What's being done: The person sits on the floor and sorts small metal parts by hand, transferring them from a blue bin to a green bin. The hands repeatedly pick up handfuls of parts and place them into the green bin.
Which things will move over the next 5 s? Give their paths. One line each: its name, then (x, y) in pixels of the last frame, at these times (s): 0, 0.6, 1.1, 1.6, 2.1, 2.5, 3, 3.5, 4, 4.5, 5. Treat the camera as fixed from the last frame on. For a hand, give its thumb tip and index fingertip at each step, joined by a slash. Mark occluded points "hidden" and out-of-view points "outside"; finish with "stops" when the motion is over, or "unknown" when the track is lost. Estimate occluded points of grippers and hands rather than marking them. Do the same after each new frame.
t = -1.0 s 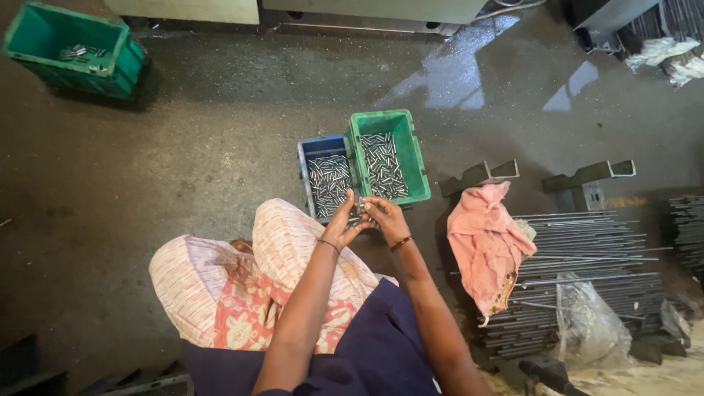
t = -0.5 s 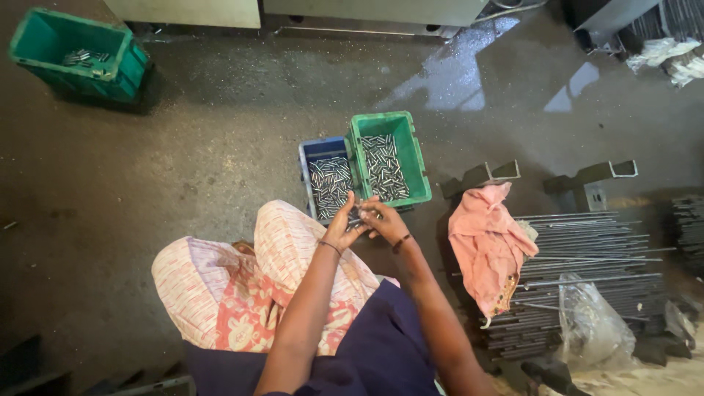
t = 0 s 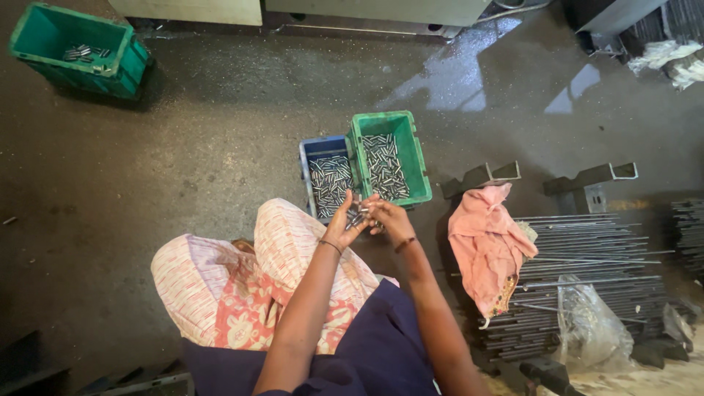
left hand: (348, 188)/(377, 195) (353, 192)/(367, 200) (353, 190)/(365, 197) (345, 185)/(374, 189) (346, 187)/(374, 191) (350, 190)/(375, 196) (348, 186)/(366, 196) (337, 181)/(363, 181) (343, 183)/(366, 186) (346, 186)/(368, 192) (336, 184)/(363, 188)
right hand: (373, 210)/(368, 207) (369, 208)/(365, 203) (360, 207)/(365, 208) (368, 211)/(364, 206) (364, 213)/(370, 208) (368, 211)/(366, 204) (368, 202)/(363, 201) (363, 190)/(359, 189) (364, 203)/(360, 194) (361, 199)/(358, 196) (377, 199)/(366, 203)

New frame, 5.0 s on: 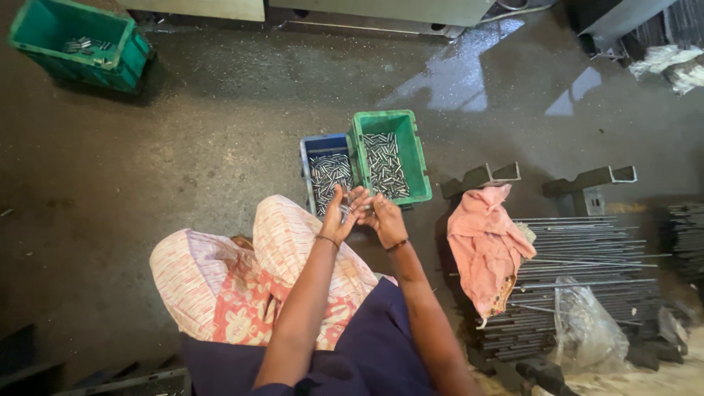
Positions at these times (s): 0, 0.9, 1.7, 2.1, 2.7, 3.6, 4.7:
left hand: (336, 182)/(363, 186) (355, 183)/(373, 193) (347, 182)/(372, 189) (353, 187)/(367, 197) (339, 184)/(367, 189) (345, 184)/(364, 193) (333, 207)/(346, 207)
right hand: (377, 198)/(366, 201) (366, 200)/(363, 196) (367, 208)/(365, 202) (367, 203)/(365, 198) (361, 208)/(359, 208) (363, 205)/(358, 200) (365, 210)/(375, 188)

